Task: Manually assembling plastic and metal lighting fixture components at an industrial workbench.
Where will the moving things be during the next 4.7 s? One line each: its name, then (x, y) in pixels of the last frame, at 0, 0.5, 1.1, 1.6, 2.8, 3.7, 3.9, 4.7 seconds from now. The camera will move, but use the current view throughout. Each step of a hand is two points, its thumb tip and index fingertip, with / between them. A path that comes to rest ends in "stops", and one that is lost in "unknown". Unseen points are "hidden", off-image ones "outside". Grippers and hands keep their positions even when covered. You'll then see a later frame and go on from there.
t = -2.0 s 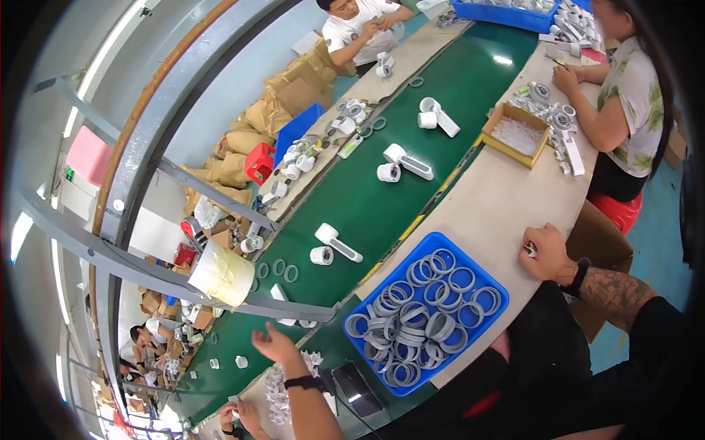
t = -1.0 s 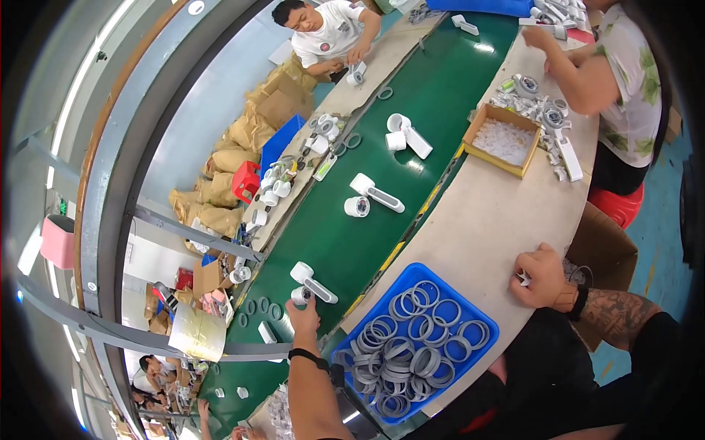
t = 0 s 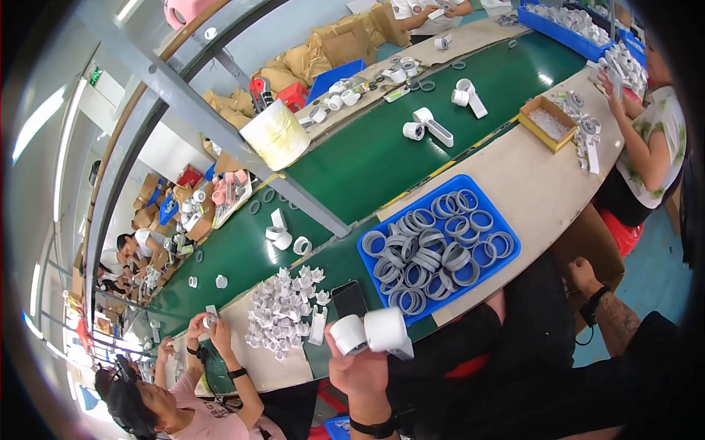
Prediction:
white plastic housing with handle: (387, 331) (371, 338) (459, 378) (449, 379) (414, 342) hidden hidden (428, 264)
white cylindrical sleeve: (349, 334) (358, 340) (444, 374) (449, 335) (408, 308) (405, 292) hidden hidden
left hand: (347, 357)/(337, 324) (368, 362)/(332, 329) (459, 385)/(407, 334) (468, 353)/(463, 322) (419, 338)/(387, 312) (441, 304)/(410, 283) (440, 287)/(411, 267) (445, 295)/(429, 283)
right hand: (574, 265)/(576, 268) (575, 260)/(582, 255) (452, 397)/(431, 361) (463, 366)/(427, 325) (416, 338)/(406, 297) (396, 299)/(404, 279) (391, 301)/(400, 275) (411, 300)/(421, 290)

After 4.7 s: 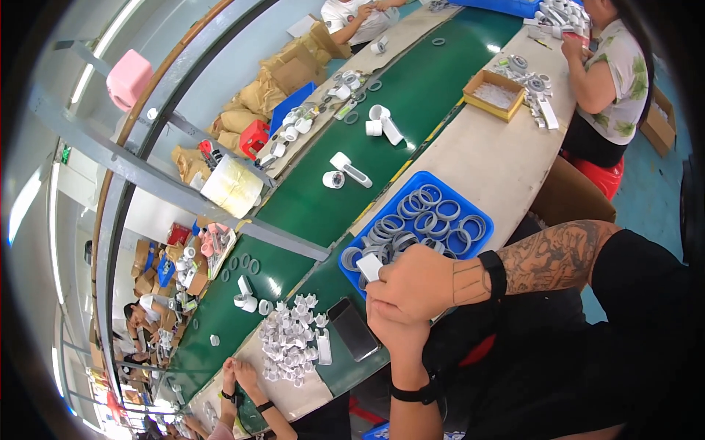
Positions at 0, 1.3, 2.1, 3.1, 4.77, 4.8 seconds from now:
white plastic housing with handle: (372, 271) (349, 274) (359, 272) (417, 375) (270, 283) (273, 277)
left hand: (419, 291)/(400, 284) (404, 278)/(379, 271) (400, 279)/(384, 275) (397, 383)/(390, 358) (284, 263)/(270, 261) (283, 260)/(269, 259)
right hand: (382, 304)/(390, 292) (354, 295)/(376, 287) (360, 297)/(376, 289) (380, 339)/(365, 337) (486, 190)/(486, 181) (485, 189)/(485, 180)

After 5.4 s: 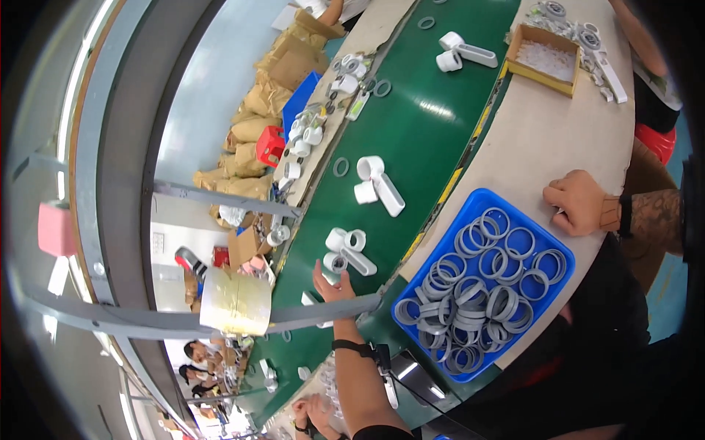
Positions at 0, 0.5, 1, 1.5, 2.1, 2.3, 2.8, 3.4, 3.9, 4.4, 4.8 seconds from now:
white plastic housing with handle: (346, 249) (311, 302) outside outside outside outside outside outside outside stops
white cylindrical sleeve: (334, 265) (293, 317) outside outside outside outside outside outside outside outside outside
left hand: (347, 275)/(321, 266) (303, 303)/(281, 306) outside outside/(387, 429) outside outside (503, 439)/(448, 415) (484, 430)/(416, 414) outside/(438, 426) (489, 438)/(446, 415) outside/(448, 424)
right hand: (563, 218)/(562, 207) (557, 221)/(557, 209) (583, 239)/(579, 235) (648, 245)/(649, 231) outside outside outside outside outside outside outside

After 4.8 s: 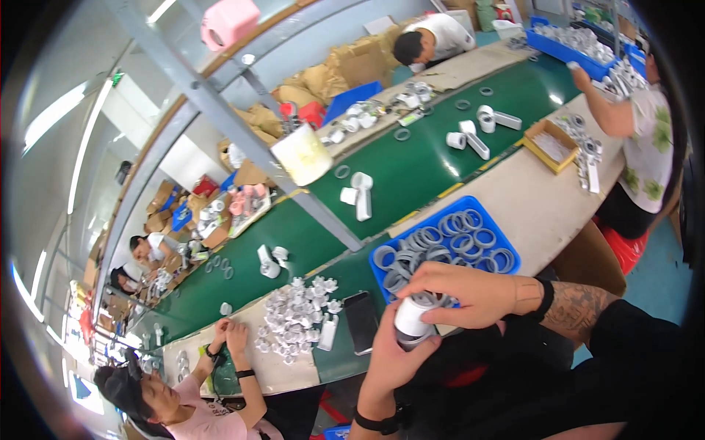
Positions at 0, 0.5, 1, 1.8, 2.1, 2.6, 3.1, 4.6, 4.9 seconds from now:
white plastic housing with handle: (412, 339) (379, 272) (390, 226) (381, 227) (381, 235) (369, 237) (400, 231) (446, 399) (436, 394)
white cylindrical sleeve: (416, 315) (411, 292) hidden hidden hidden hidden hidden (517, 205) (517, 205)
left hand: (439, 340)/(415, 301) (435, 311)/(403, 291) (434, 256)/(417, 242) (421, 251)/(399, 238) (422, 255)/(387, 237) (413, 253)/(391, 248) (438, 266)/(428, 262) (459, 413)/(464, 385) (456, 406)/(451, 375)
right hand: (431, 326)/(403, 303) (380, 311)/(405, 300) (393, 251)/(406, 241) (378, 240)/(400, 237) (381, 242)/(406, 245) (379, 247)/(401, 249) (418, 253)/(428, 255) (461, 394)/(432, 391) (453, 398)/(436, 391)

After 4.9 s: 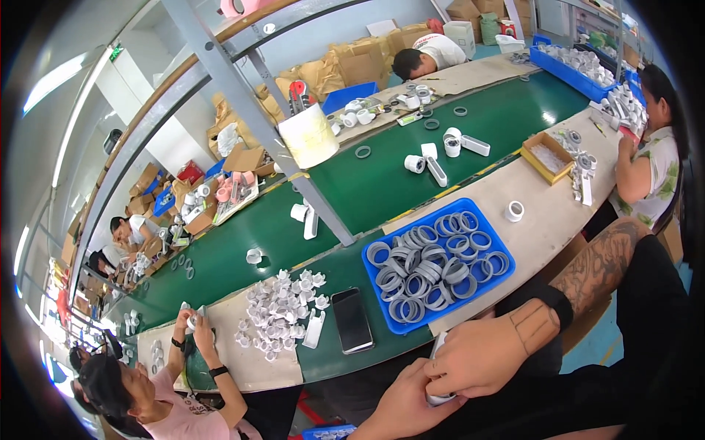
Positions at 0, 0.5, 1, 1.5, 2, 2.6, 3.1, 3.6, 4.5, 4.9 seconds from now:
white plastic housing with handle: (441, 394) (429, 406) (454, 408) (270, 262) (275, 231) (263, 247) stops
white plastic housing with handle: (311, 220) (311, 220) (311, 220) (311, 220) (311, 220) (329, 238) (344, 252) (395, 348) (491, 231) (501, 245)
white cylindrical sleeve: (298, 212) (298, 212) (298, 212) (298, 212) hidden hidden (325, 241) (367, 331) (529, 215) (534, 211)
left hand: (468, 404)/(462, 373) (467, 414)/(460, 392) (470, 422)/(462, 402) (279, 254)/(271, 256) (287, 226)/(264, 228) (301, 231)/(290, 222) (298, 309)/(300, 291) (363, 365)/(387, 344) (385, 320)/(411, 300) (426, 325)/(394, 304)
right hand: (465, 396)/(447, 390) (458, 404)/(441, 401) (500, 391)/(491, 387) (518, 257)/(521, 252) (508, 249)/(514, 246) (508, 253)/(513, 248) (511, 255)/(518, 252) (570, 262)/(569, 261) (457, 327)/(434, 296) (436, 303)/(437, 283)

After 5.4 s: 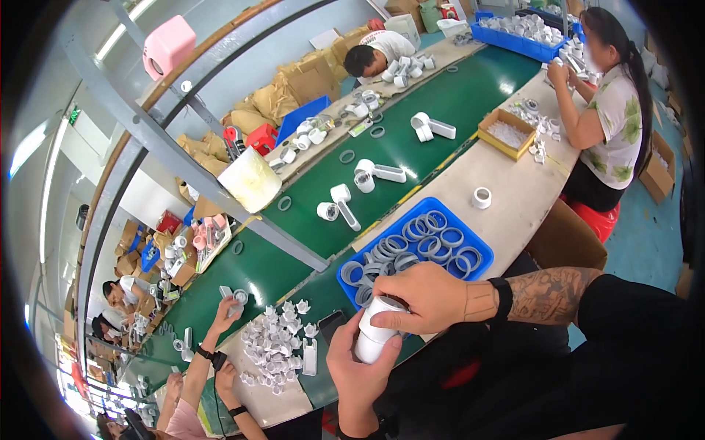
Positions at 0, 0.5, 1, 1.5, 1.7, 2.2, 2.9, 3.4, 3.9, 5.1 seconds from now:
white plastic housing with handle: (370, 345) (369, 331) (376, 310) hidden hidden hidden (351, 241) (352, 226) (375, 217) (441, 395)
white cylindrical sleeve: (383, 317) (378, 307) (381, 290) hidden hidden hidden hidden hidden hidden (490, 189)
left hand: (399, 342)/(364, 315) (399, 323)/(367, 306) (406, 305)/(378, 287) (396, 282)/(382, 269) (397, 279)/(380, 259) (401, 264)/(382, 257) (392, 262)/(366, 249) (397, 257)/(381, 237) (429, 255)/(415, 242) (454, 388)/(455, 370)
right hand: (377, 331)/(385, 303) (376, 316)/(370, 295) (363, 297)/(376, 282) (352, 289)/(355, 270) (337, 275)/(362, 264) (353, 260)/(370, 254) (364, 251)/(380, 252) (370, 252)/(379, 249) (410, 240)/(418, 245) (467, 378)/(439, 377)

